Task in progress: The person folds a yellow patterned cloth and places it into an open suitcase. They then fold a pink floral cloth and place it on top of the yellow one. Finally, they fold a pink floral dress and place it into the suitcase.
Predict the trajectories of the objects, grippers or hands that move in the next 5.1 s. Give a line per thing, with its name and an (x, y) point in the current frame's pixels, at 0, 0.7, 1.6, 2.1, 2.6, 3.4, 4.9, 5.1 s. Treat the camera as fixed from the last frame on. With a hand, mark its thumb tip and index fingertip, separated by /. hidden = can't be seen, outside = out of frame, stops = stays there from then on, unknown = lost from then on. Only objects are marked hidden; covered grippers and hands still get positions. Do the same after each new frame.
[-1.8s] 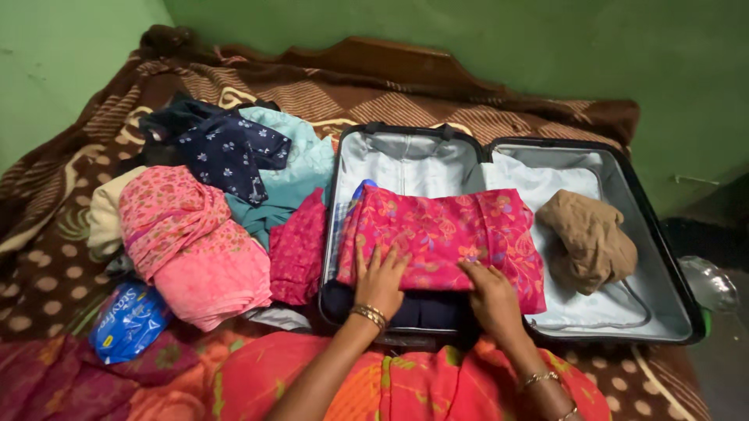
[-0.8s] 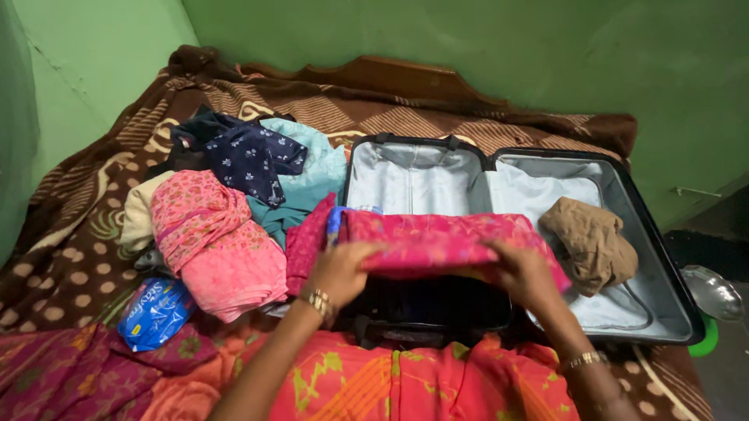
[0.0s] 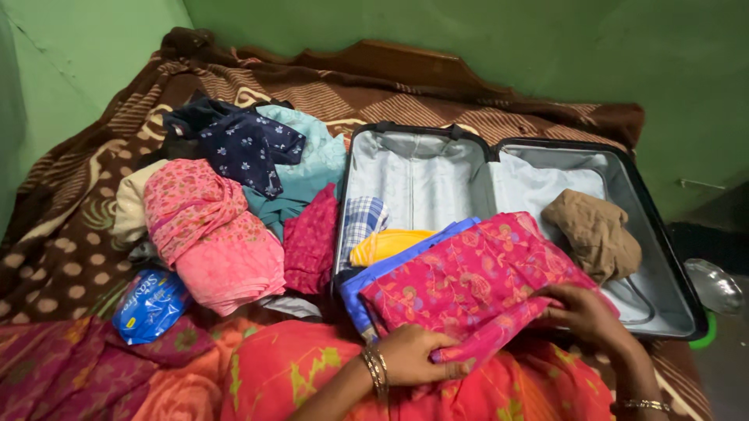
pink floral cloth with blue border: (474, 290) (468, 315) (459, 311) (455, 302) (460, 304) (458, 304) (446, 303) (443, 303)
left hand: (459, 365)/(454, 356) (401, 301)/(390, 270) (370, 279)/(370, 267) (398, 288)/(384, 259) (429, 308)/(410, 267) (428, 307)/(410, 267) (441, 302)/(428, 260) (459, 290)/(445, 249)
right hand: (544, 315)/(538, 303) (450, 291)/(445, 261) (505, 235)/(491, 218) (441, 253)/(441, 226) (452, 268)/(462, 239) (477, 265)/(490, 239) (499, 268)/(522, 257) (500, 268)/(524, 258)

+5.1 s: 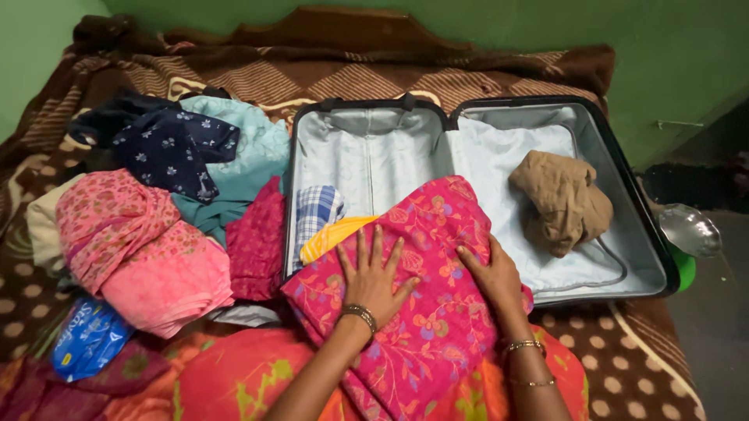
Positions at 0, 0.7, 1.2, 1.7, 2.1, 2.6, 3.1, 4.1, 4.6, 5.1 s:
pink floral cloth with blue border: (404, 292) (406, 290) (408, 299) (413, 308) (413, 309) (398, 312) (380, 323) (379, 332) stops
left hand: (417, 278)/(400, 236) (460, 250)/(454, 207) (459, 248)/(435, 193) (456, 248)/(437, 208) (454, 257)/(448, 222) (433, 269)/(427, 202) (394, 307)/(407, 237) (388, 314)/(387, 272) (380, 328)/(380, 279) (378, 335)/(377, 295)
right hand: (459, 249)/(487, 233) (459, 252)/(487, 238) (459, 254)/(488, 238) (466, 252)/(490, 240) (461, 267)/(490, 237) (450, 281)/(448, 265) (416, 294)/(414, 290) (398, 313)/(394, 275) (396, 297)/(392, 294) (411, 354)/(401, 286)

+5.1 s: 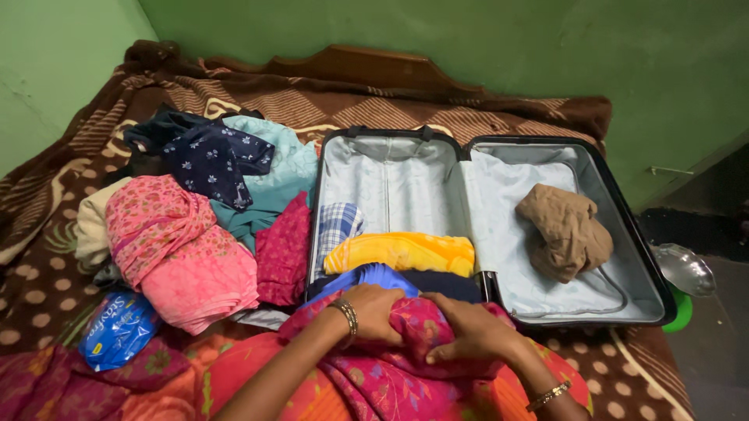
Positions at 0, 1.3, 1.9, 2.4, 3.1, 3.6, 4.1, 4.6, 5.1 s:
pink floral cloth with blue border: (400, 337) (410, 261) (412, 258) stops
left hand: (400, 342)/(398, 305) (393, 323)/(392, 285) (396, 321)/(396, 281) (396, 321)/(389, 280) (394, 304)/(385, 272) (395, 306)/(383, 251) (394, 306)/(380, 279) (394, 307)/(382, 273) (396, 309)/(378, 256)
right hand: (433, 361)/(423, 296) (431, 315)/(421, 281) (414, 321)/(412, 270) (409, 313)/(416, 279) (407, 295)/(424, 278) (406, 296)/(425, 276) (406, 302)/(424, 280) stops

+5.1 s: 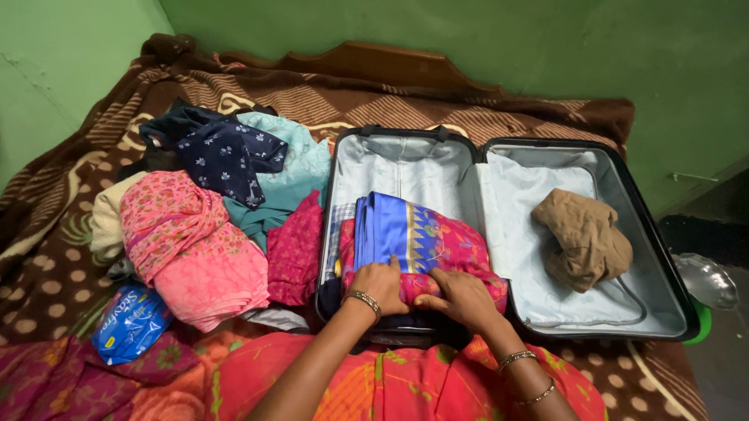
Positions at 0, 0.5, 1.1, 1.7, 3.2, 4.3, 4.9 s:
pink floral cloth with blue border: (421, 254) (421, 254) (421, 255) (421, 254) (423, 245) (422, 237) (418, 232)
left hand: (406, 309)/(390, 255) (405, 308)/(391, 278) (405, 309)/(391, 253) (406, 308)/(390, 275) (409, 294)/(402, 249) (417, 265)/(394, 244) (411, 266)/(399, 223)
right hand: (417, 302)/(438, 284) (417, 304)/(437, 283) (417, 303)/(439, 285) (417, 303)/(438, 285) (422, 277)/(438, 261) (414, 276)/(431, 236) (416, 240)/(428, 232)

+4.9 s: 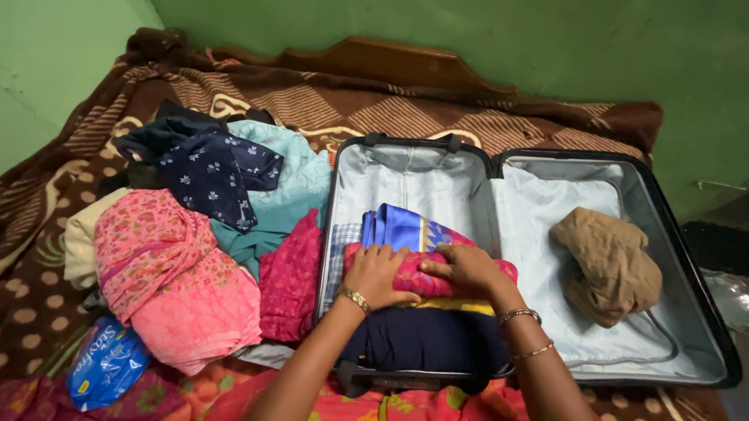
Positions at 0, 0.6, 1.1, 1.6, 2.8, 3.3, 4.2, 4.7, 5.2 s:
pink floral cloth with blue border: (426, 261) (426, 252) (424, 245) (425, 248) stops
left hand: (418, 300)/(404, 250) (419, 267)/(401, 243) (422, 253)/(405, 226) (428, 260)/(405, 232) (414, 240)/(396, 233) (408, 251)/(386, 234) (397, 246)/(385, 226) (410, 272)/(392, 239) (413, 272)/(385, 231)
right hand: (423, 271)/(436, 260) (423, 282)/(433, 233) (426, 257)/(433, 232) (426, 226)/(437, 238) (423, 238)/(441, 248) (423, 238)/(440, 249) (434, 243)/(444, 231) (437, 259)/(447, 236) (437, 258)/(447, 236)

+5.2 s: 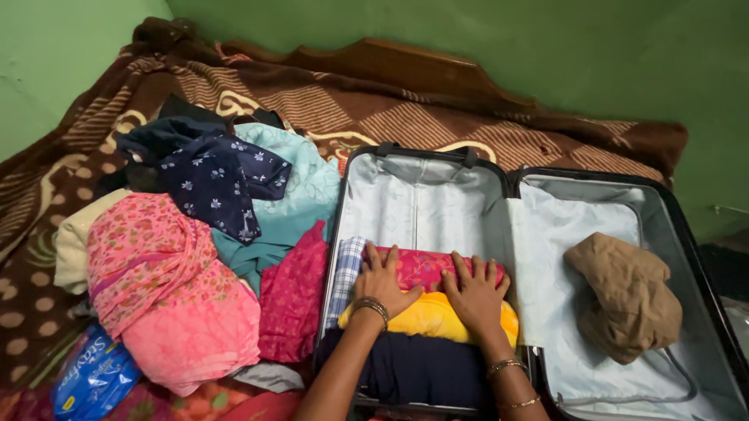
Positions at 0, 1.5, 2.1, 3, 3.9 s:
right hand: (445, 275)/(457, 253) (474, 283)/(467, 251) (469, 295)/(465, 253) (472, 289)/(469, 254) (439, 286)/(464, 258)

